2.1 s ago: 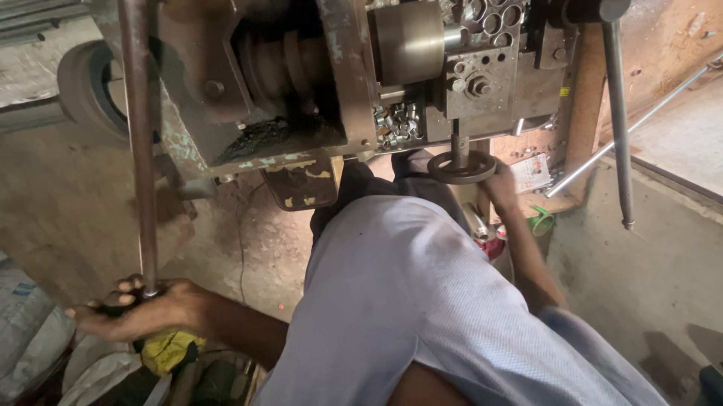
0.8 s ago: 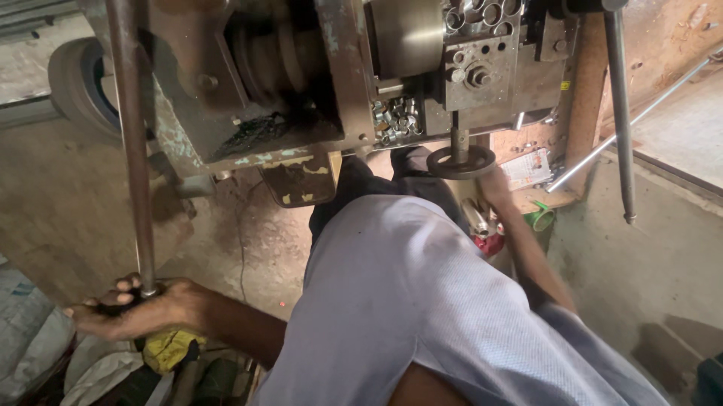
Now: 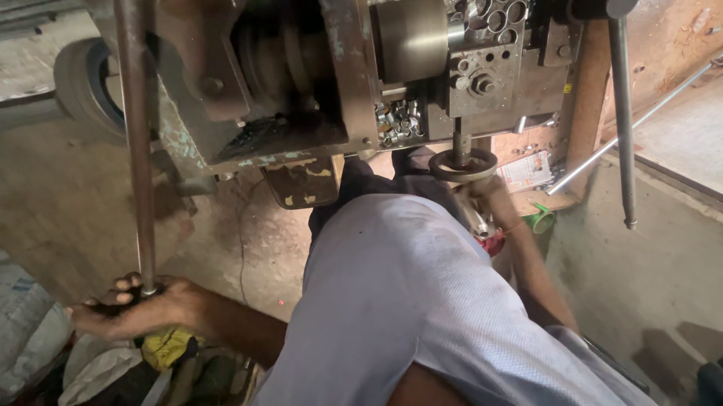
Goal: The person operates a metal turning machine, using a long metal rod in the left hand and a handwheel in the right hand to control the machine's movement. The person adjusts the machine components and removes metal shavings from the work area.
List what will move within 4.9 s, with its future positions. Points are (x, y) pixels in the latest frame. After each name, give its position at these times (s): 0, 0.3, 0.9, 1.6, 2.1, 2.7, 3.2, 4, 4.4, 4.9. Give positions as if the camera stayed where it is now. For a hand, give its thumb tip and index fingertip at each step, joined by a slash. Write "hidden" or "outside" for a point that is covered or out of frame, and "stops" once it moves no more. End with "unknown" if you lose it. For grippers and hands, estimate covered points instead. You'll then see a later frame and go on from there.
left hand: (82, 318)/(74, 308) (131, 298)/(81, 306) (72, 315)/(87, 297) (83, 314)/(73, 298) (74, 315)/(74, 293) (76, 319)/(83, 300) (89, 329)/(80, 305) (97, 321)/(97, 298) (80, 321)/(80, 302) (76, 324)/(83, 304)
right hand: (468, 184)/(468, 158) (456, 175)/(443, 173) (507, 153)/(478, 173) (428, 179)/(433, 178) (446, 185)/(444, 173) (512, 153)/(476, 158) (483, 167)/(466, 164) (452, 176)/(452, 163) (480, 168)/(473, 153) (513, 155)/(473, 164)

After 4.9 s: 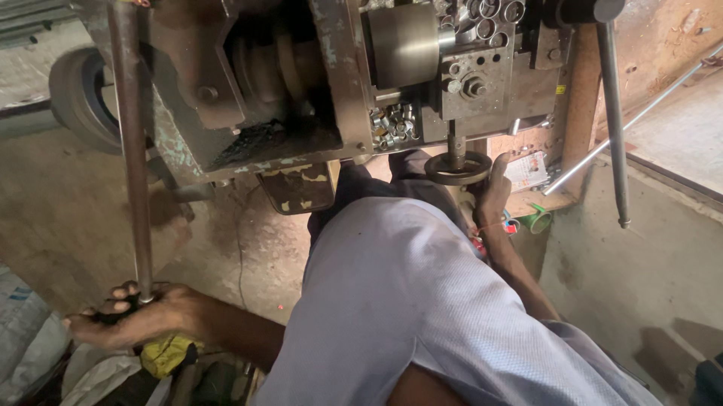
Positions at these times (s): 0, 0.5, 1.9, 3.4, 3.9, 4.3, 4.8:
left hand: (75, 328)/(82, 308) (85, 336)/(72, 306) (75, 327)/(85, 304) (88, 326)/(99, 309) (77, 332)/(68, 312) (75, 326)/(81, 303) (76, 326)/(78, 306)
right hand: (508, 155)/(469, 165) (473, 170)/(459, 180) (430, 185)/(433, 168) (445, 170)/(440, 166) (467, 163)/(467, 154) (500, 162)/(469, 159) (493, 163)/(467, 163)

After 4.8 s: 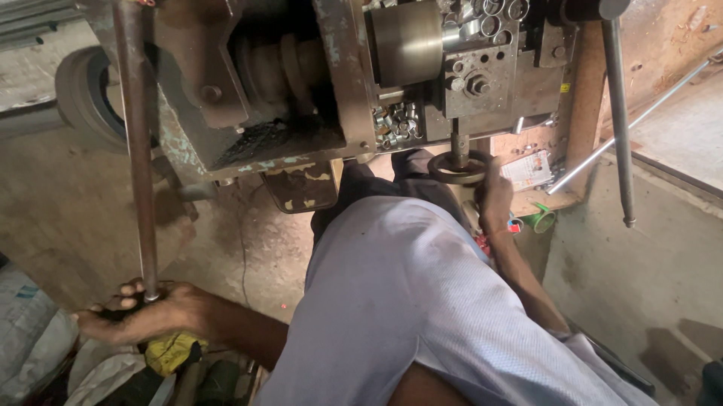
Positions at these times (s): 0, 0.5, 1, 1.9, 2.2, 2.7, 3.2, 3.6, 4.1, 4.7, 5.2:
right hand: (495, 162)/(469, 162) (470, 181)/(466, 177) (435, 176)/(441, 170) (516, 151)/(477, 165) (480, 166)/(467, 160) (458, 184)/(454, 172) (435, 180)/(436, 162) (440, 183)/(437, 176) (513, 150)/(479, 164) (481, 170)/(473, 162) (448, 165)/(451, 159)

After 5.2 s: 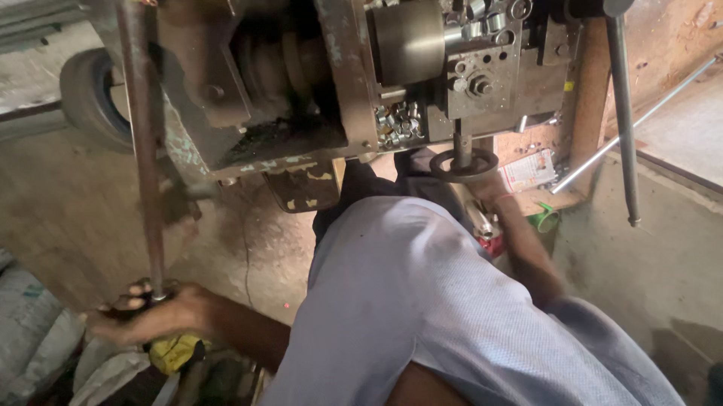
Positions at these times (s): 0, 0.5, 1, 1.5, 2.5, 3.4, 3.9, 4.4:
left hand: (98, 327)/(92, 301) (81, 319)/(89, 295) (80, 321)/(94, 298) (82, 323)/(79, 300) (88, 324)/(82, 304) (85, 317)/(77, 299) (90, 318)/(92, 299) (87, 321)/(96, 298)
right hand: (452, 168)/(455, 162) (441, 179)/(440, 163) (521, 153)/(480, 157) (448, 167)/(449, 161) (449, 171)/(451, 162) (469, 169)/(462, 174) (447, 202)/(439, 195) (445, 194)/(448, 182)

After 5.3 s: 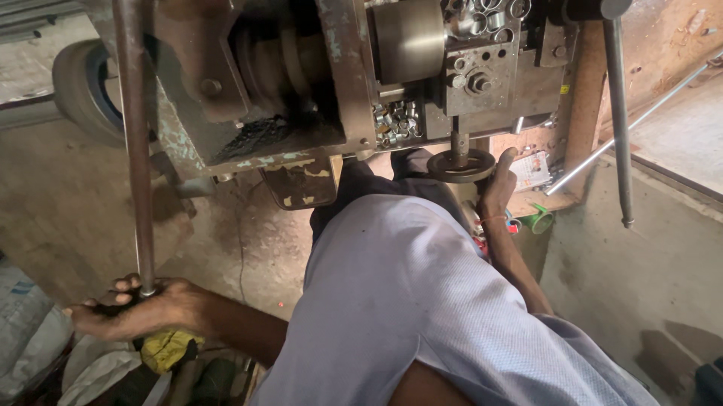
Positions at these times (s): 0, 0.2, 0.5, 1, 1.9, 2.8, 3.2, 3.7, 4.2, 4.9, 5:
left hand: (76, 317)/(81, 298) (90, 328)/(74, 298) (83, 326)/(68, 305) (85, 320)/(95, 301) (66, 322)/(90, 304) (88, 321)/(94, 299) (75, 320)/(71, 295) (76, 322)/(77, 298) (75, 327)/(70, 302) (155, 295)/(88, 312) (80, 317)/(96, 301)
right hand: (515, 148)/(477, 161) (477, 169)/(460, 180) (475, 164)/(467, 165) (450, 167)/(447, 160) (514, 156)/(474, 159) (425, 187)/(428, 175) (430, 181)/(431, 167) (449, 180)/(455, 164) (506, 154)/(481, 165) (428, 187)/(429, 172) (436, 176)/(439, 164)

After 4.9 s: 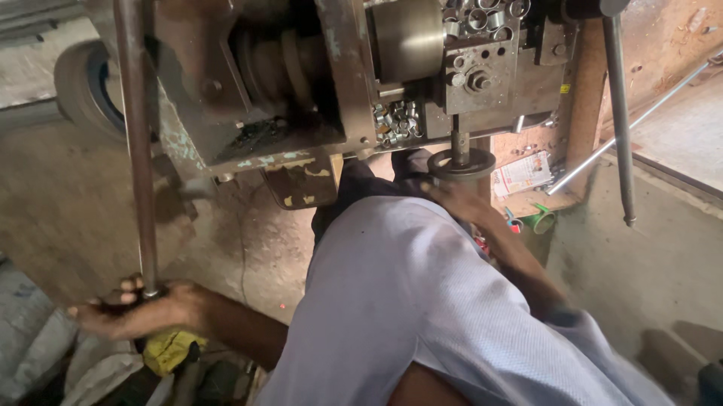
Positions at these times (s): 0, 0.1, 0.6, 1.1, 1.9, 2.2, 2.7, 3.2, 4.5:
left hand: (158, 294)/(92, 311) (85, 316)/(100, 300) (73, 315)/(90, 298) (74, 319)/(87, 297) (84, 321)/(77, 297) (91, 322)/(81, 298) (78, 318)/(87, 297) (76, 319)/(84, 298) (95, 320)/(99, 298)
right hand: (430, 187)/(431, 172) (438, 176)/(442, 164) (473, 174)/(467, 166) (512, 155)/(476, 158) (471, 168)/(469, 158) (435, 180)/(441, 177) (474, 180)/(472, 170) (508, 159)/(476, 157) (457, 172)/(454, 164)

